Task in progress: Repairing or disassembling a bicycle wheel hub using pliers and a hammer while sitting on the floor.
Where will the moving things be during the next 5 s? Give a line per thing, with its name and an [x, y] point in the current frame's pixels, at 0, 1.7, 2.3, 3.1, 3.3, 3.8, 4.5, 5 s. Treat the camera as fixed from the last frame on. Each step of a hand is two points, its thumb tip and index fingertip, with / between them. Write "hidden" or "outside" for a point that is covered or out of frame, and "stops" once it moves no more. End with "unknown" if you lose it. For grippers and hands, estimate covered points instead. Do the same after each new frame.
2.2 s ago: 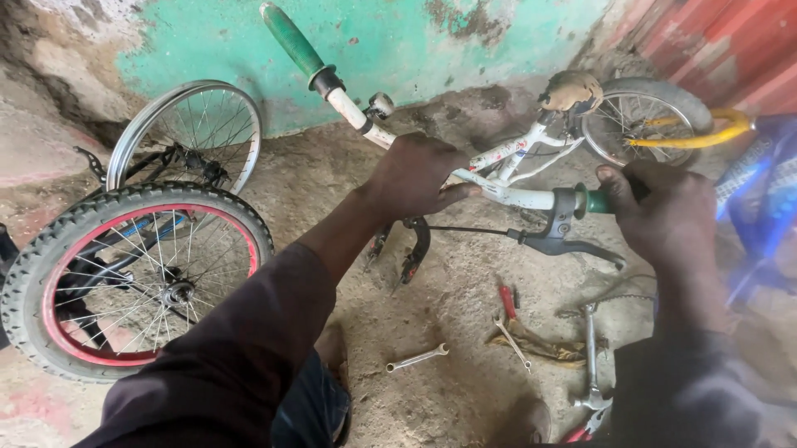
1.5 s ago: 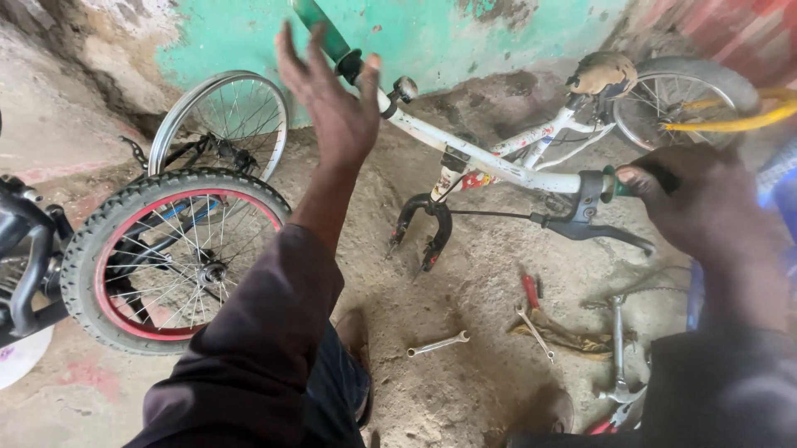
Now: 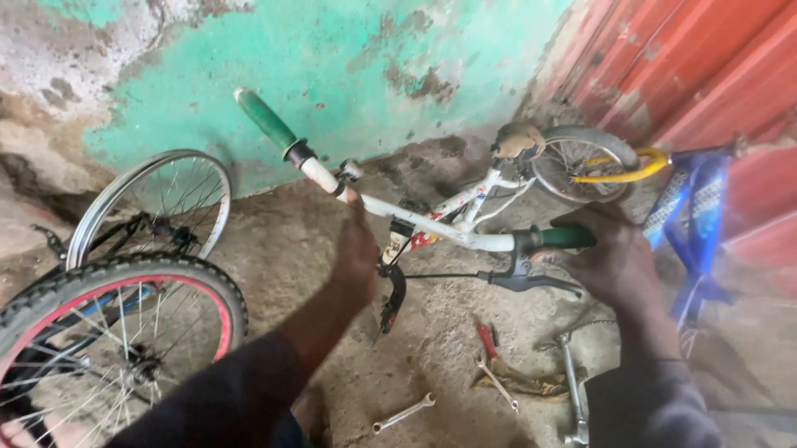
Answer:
white bicycle frame with handlebars: [451, 207] [406, 163] [397, 164] [417, 176] stops
red-rimmed bicycle wheel: [112, 361] [112, 361] [112, 361] [112, 361] [149, 376] [241, 438] [527, 319] [483, 297]
left hand: [349, 198]/[373, 213] [342, 71]/[347, 67] [331, 65]/[336, 62] [249, 254]/[210, 246] [171, 297]/[159, 260] [225, 365]/[210, 343] [476, 264]/[473, 230] [476, 248]/[472, 226]
right hand: [539, 253]/[560, 226] [587, 255]/[593, 230] [553, 322]/[556, 290] [532, 334]/[528, 306] [529, 330]/[526, 304] [571, 339]/[570, 310] [638, 318]/[635, 302] [526, 318]/[538, 315]

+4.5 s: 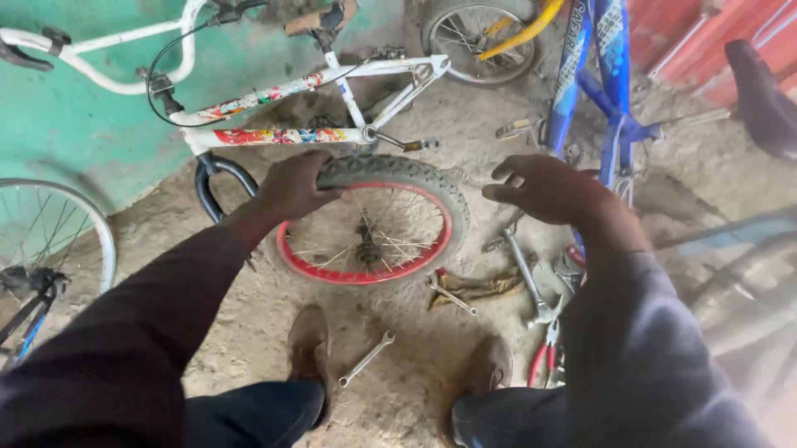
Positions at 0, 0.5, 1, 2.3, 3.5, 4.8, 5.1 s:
red-rimmed bicycle wheel: [366, 227] [363, 217] [386, 233] [400, 229] stops
brown rag: [476, 287] [476, 287] hidden [504, 273] [551, 276] [541, 275] [602, 240]
left hand: [342, 191]/[331, 156] [349, 175]/[340, 154] [344, 196]/[334, 182] [338, 264]/[315, 253] [362, 301]/[364, 287] [399, 287]/[399, 286] [405, 284]/[405, 283]
right hand: [493, 181]/[497, 166] [438, 226]/[456, 219] [463, 228]/[470, 240] [502, 286]/[505, 279] [560, 345]/[586, 348] [561, 253]/[568, 249] [661, 188]/[668, 194]

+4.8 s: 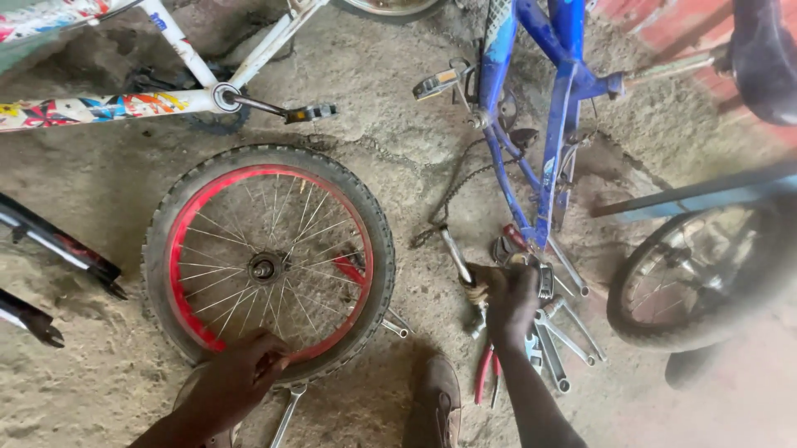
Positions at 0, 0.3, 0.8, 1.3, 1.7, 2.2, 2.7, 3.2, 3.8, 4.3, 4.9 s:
brown rag: [478, 291] [559, 278] [372, 229] [301, 286] [310, 311] [220, 362] [237, 365] [264, 340] [276, 335] [292, 357] [304, 361]
red-handled pliers: [488, 367] [488, 367] [488, 367] [488, 367] [488, 367] [488, 367] [485, 351] [431, 334] [325, 300] [303, 317] [321, 304]
left hand: [283, 363]/[284, 360] [287, 364]/[289, 360] [262, 320]/[273, 297] [271, 326]/[287, 301] [259, 343]/[266, 289] [200, 371]/[205, 363] [228, 368]/[239, 355] [241, 338]/[263, 333] [259, 355]/[261, 332] [275, 368]/[273, 341] [275, 370]/[279, 363]
right hand: [500, 270]/[509, 264] [659, 219]/[670, 228] [375, 250]/[374, 237] [295, 302]/[305, 297] [306, 296]/[302, 292] [407, 292]/[403, 294] [485, 340]/[498, 337] [492, 331]/[487, 336] [329, 358]/[322, 344] [307, 362]/[299, 347] [311, 356]/[308, 351]

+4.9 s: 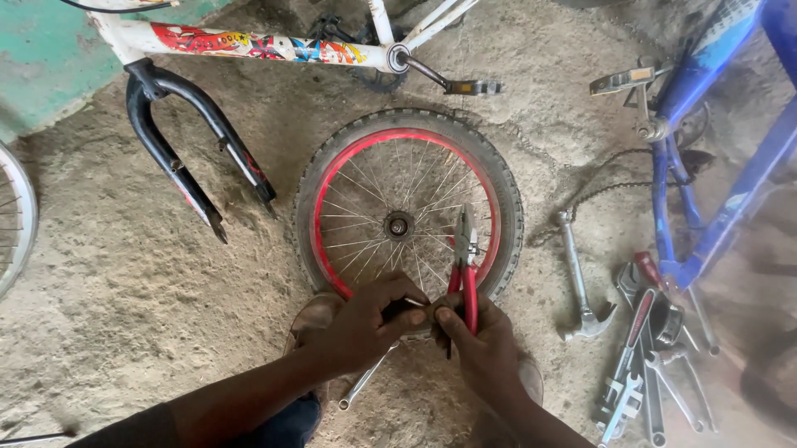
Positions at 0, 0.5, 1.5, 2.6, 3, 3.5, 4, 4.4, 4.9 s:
brown rag: [421, 317] [422, 307] [427, 302] [422, 309] [417, 302] [376, 293] [374, 295] [374, 303] [377, 306]
red-handled pliers: [464, 271] [453, 271] [449, 271] [453, 266] [470, 260] [446, 306] [445, 308] stops
left hand: [426, 318]/[423, 313] [421, 311]/[418, 310] [425, 309]/[428, 281] [426, 315]/[420, 307] [424, 304]/[424, 299] [381, 278]/[391, 267] [384, 278]/[388, 271] [389, 283]/[397, 282] [393, 282]/[400, 283]
right hand: [442, 316]/[438, 311] [439, 318]/[430, 306] [439, 321]/[429, 326] [441, 316]/[431, 312] [458, 306]/[443, 305] [467, 348]/[452, 310] [462, 351]/[454, 317] [459, 356]/[444, 315] [460, 350]/[445, 316]

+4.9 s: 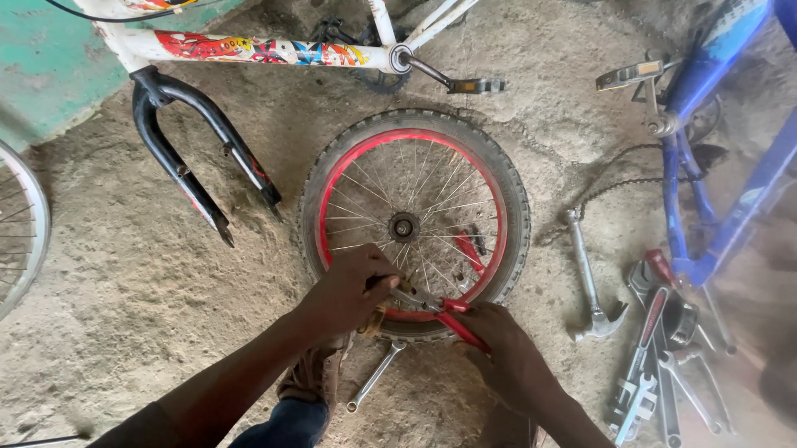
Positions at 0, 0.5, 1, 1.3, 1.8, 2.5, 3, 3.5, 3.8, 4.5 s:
red-rimmed bicycle wheel: [410, 224] [410, 224] [410, 224] [410, 224] [410, 224] [414, 232] [427, 245] [425, 242] [427, 243] [430, 236]
brown rag: [376, 307] [385, 302] [430, 282] [461, 117] [399, 87] [372, 133] [409, 158] [403, 165] stops
red-handled pliers: [441, 310] [440, 320] [519, 299] [567, 213] [396, 201] [328, 209] [371, 236] [365, 245] stops
left hand: [392, 283]/[400, 284] [401, 293]/[405, 291] [377, 356]/[376, 335] [355, 133]/[336, 96] [405, 215]/[412, 214] [330, 220]/[349, 231] [370, 258]/[360, 259] [361, 262]/[349, 246] [363, 263]/[348, 249] [359, 269]/[345, 258]
right hand: [462, 351]/[446, 316] [464, 348]/[452, 310] [490, 331]/[482, 331] [534, 240]/[520, 256] [397, 266]/[414, 233] [485, 251]/[504, 262] [505, 262]/[520, 274] [509, 258]/[528, 268] [513, 257]/[533, 267] [511, 282]/[529, 280]

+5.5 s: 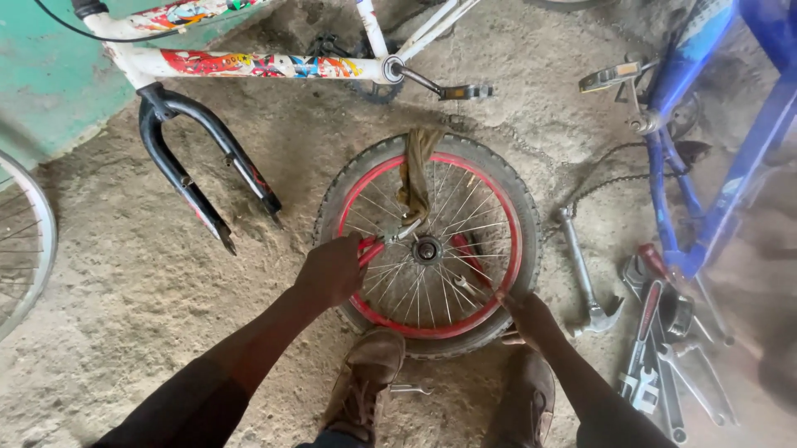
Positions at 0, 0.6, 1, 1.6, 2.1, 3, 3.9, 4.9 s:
red-handled pliers: [377, 244] [378, 235] [381, 227] [386, 222] [384, 213] [398, 219] stops
steel claw hammer: [580, 268] [580, 268] [587, 266] [613, 292] [481, 249] [557, 162] [529, 119] [515, 65]
left hand: [362, 267]/[355, 248] [352, 243]/[353, 225] [357, 230]/[357, 214] [355, 219]/[358, 206] [372, 225]/[370, 201] [372, 217]/[375, 205] [371, 216]/[374, 209] [370, 225]/[373, 219]
right hand: [499, 293]/[510, 300] [549, 277]/[544, 294] [579, 283]/[590, 283] [597, 303]/[587, 284] [490, 253]/[476, 261] [589, 160]/[583, 177] [545, 125]/[504, 152] [512, 93]/[496, 112]

